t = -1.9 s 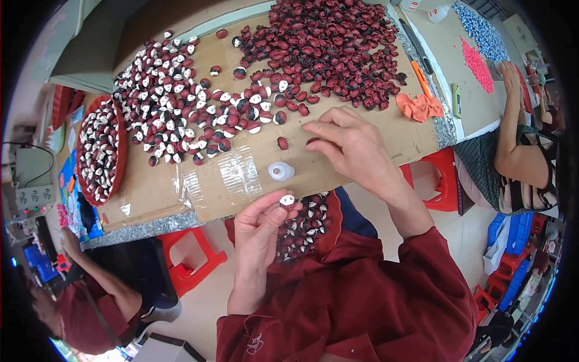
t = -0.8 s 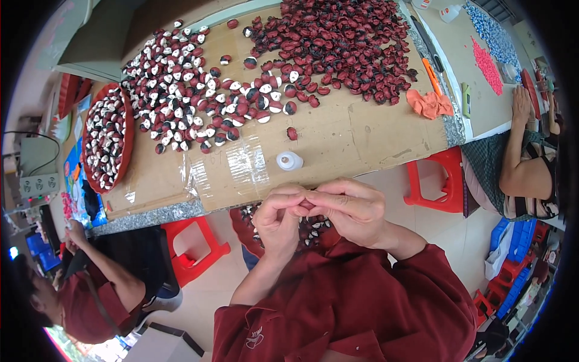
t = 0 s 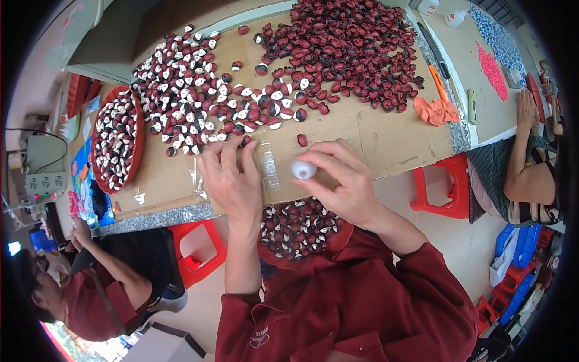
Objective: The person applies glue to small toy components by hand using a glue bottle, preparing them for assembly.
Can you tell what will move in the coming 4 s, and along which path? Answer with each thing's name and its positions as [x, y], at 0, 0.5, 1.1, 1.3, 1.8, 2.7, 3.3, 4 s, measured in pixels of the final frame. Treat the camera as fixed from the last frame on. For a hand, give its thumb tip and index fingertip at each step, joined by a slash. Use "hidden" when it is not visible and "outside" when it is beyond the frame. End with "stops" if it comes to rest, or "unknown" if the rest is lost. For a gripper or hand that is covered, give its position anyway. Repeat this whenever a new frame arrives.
small white glue bottle: [304, 168] [350, 203] [353, 208] [353, 209] [360, 200] [309, 164] [300, 164] [300, 164]
maroon and white toy body: [264, 170] [286, 188] [292, 188] [291, 189] [289, 187] [291, 195] [297, 199] [313, 207]
maroon toy shell: [302, 139] [302, 139] [302, 139] [302, 139] [302, 139] [302, 139] [332, 148] [316, 207]
left hand: [245, 145]/[237, 139] [278, 197]/[275, 181] [282, 196]/[282, 181] [283, 196]/[283, 181] [279, 195]/[280, 180] [285, 206]/[283, 184] [291, 210]/[290, 189] [308, 213]/[306, 195]
right hand: [302, 179]/[305, 155] [338, 214]/[343, 184] [334, 220]/[341, 190] [334, 220]/[342, 191] [342, 213]/[351, 185] [316, 178]/[314, 153] [331, 159]/[331, 150] [326, 212]/[315, 197]

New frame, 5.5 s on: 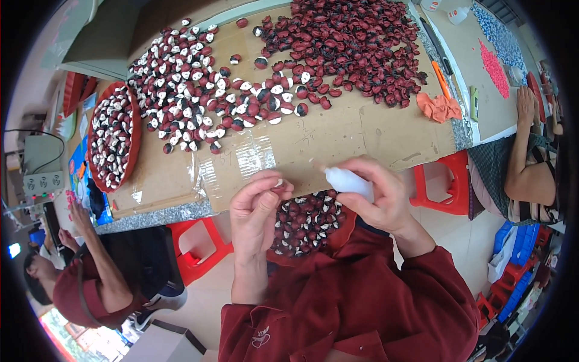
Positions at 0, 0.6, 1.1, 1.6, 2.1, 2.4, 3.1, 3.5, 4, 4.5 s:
small white glue bottle: [348, 183] [352, 201] [353, 198] [341, 167] [308, 159] stops
maroon and white toy body: [279, 185] [288, 183] [284, 183] [285, 184] [284, 187] [300, 193] [313, 187] [317, 196] [316, 209] hidden
maroon toy shell: hidden hidden hidden hidden hidden [344, 114] [339, 159] [320, 194] [318, 207] hidden
bunch of maroon toy shells: hidden hidden hidden [374, 86] [384, 69] [369, 100] [356, 115] stops
left hand: [275, 196]/[270, 177] [279, 193]/[281, 174] [276, 192]/[277, 173] [277, 194]/[275, 171] [275, 198]/[273, 175] [291, 204]/[293, 181] [303, 195]/[307, 174] [310, 199]/[310, 178] [311, 206]/[310, 201] [275, 132]/[271, 116]
right hand: [338, 198]/[342, 172] [335, 215]/[343, 187] [338, 210]/[345, 185] [330, 177]/[331, 151] [369, 77]/[375, 57] [347, 122]/[347, 103] [345, 167]/[343, 155] [326, 201]/[320, 185] [333, 204]/[319, 197] [310, 175]/[315, 148]

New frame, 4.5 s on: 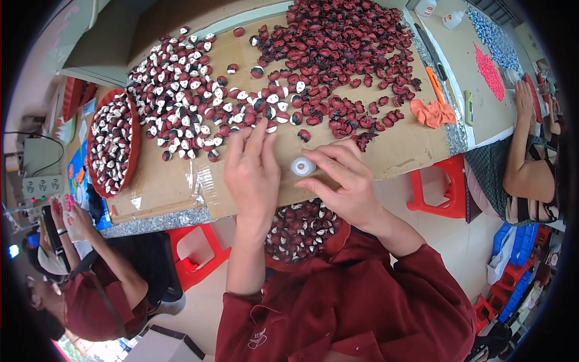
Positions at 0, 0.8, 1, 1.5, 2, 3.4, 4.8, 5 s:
small white glue bottle: [303, 167] [355, 204] [348, 205] [351, 201] [319, 177] [300, 164] [302, 165] [320, 174]
maroon and white toy body: [270, 128] [283, 185] [283, 186] [280, 186] [282, 193] [309, 205] hidden hidden
maroon toy shell: [344, 151] [344, 151] [344, 151] [344, 151] hidden [312, 206] hidden hidden
maroon and white toy body: [214, 156] [214, 156] [214, 156] [214, 156] [214, 156] [214, 156] [206, 167] [245, 181]
left hand: [270, 139]/[266, 124] [269, 192]/[276, 172] [270, 193]/[278, 173] [267, 190]/[276, 173] [275, 203]/[277, 180] [301, 209]/[310, 191] [217, 158]/[208, 157] [235, 185]/[225, 165]
right hand: [305, 181]/[309, 155] [338, 217]/[344, 188] [331, 217]/[337, 190] [335, 211]/[343, 188] [317, 182]/[317, 159] [319, 211]/[313, 197] [302, 176]/[306, 151] [313, 186]/[316, 159]

